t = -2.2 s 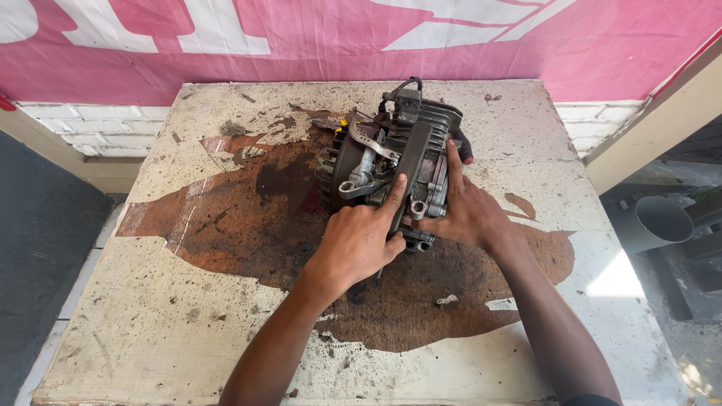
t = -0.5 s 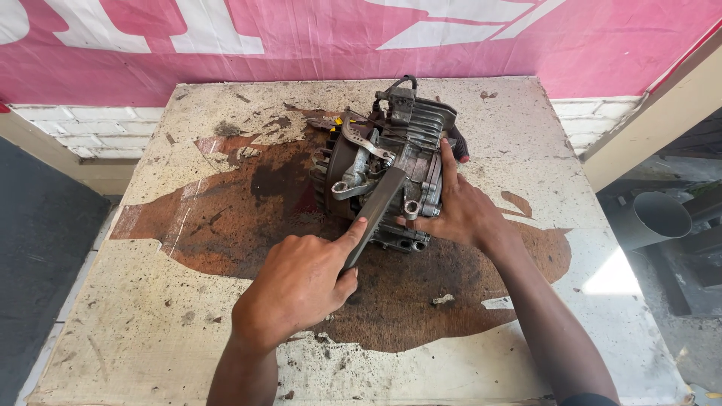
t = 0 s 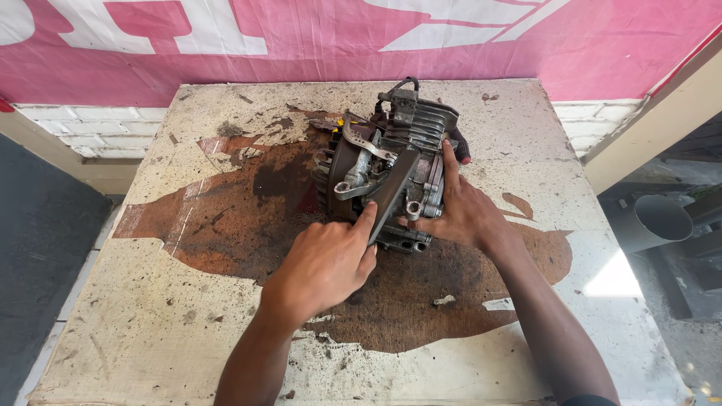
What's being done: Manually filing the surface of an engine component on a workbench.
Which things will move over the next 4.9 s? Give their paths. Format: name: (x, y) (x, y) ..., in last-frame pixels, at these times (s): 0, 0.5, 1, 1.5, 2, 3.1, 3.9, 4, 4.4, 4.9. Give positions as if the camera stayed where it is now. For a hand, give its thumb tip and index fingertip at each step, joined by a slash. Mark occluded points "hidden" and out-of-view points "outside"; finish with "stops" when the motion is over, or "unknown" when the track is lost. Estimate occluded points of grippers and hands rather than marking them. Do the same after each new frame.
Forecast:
flat metal hand file: (385, 198) (389, 209) (391, 207) (388, 189) (399, 180) (388, 190) (404, 169) (401, 178) stops
left hand: (366, 255)/(372, 210) (383, 263)/(370, 219) (392, 259)/(374, 221) (376, 243)/(373, 210) (375, 238)/(384, 197) (357, 248)/(369, 207) (386, 233)/(392, 187) (374, 244)/(384, 198) (374, 234)/(385, 191) (372, 235)/(386, 191)

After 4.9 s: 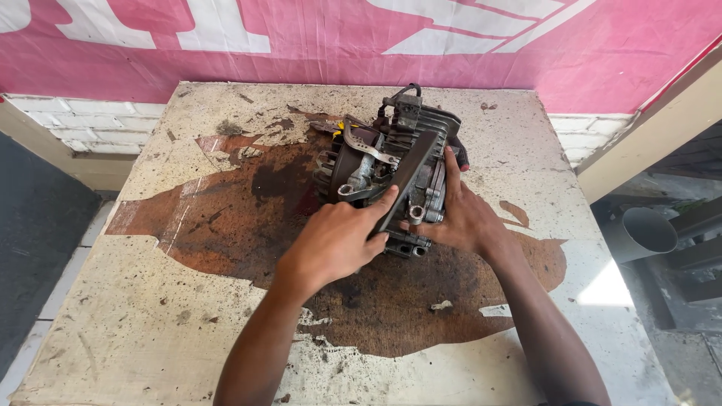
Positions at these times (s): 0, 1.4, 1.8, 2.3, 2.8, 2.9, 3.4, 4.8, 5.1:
flat metal hand file: (405, 180) (407, 182) (406, 181) (407, 180) (404, 189) (406, 185) (405, 186) (400, 198) (403, 189)
left hand: (376, 241)/(391, 197) (378, 248)/(392, 198) (388, 250)/(397, 196) (387, 249)/(395, 192) (378, 255)/(388, 202) (379, 252)/(390, 198) (380, 252)/(390, 198) (374, 259)/(389, 207) (385, 257)/(395, 200)

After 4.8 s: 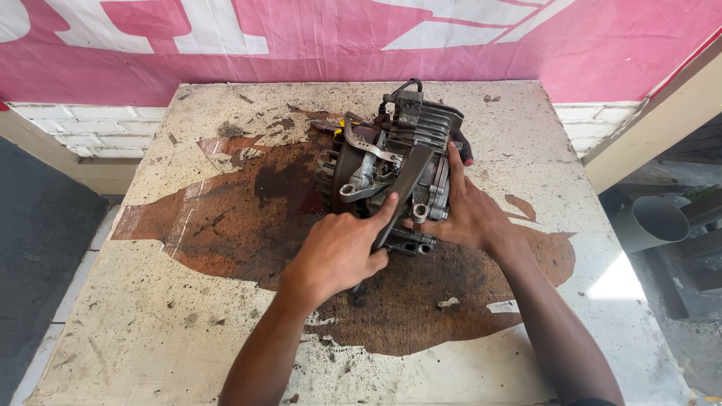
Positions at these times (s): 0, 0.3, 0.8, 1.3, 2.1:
flat metal hand file: (402, 192) (404, 183) (410, 175) (403, 186) (394, 194)
left hand: (377, 255)/(390, 201) (387, 252)/(396, 194) (386, 241)/(399, 184) (391, 246)/(390, 197) (386, 245)/(373, 203)

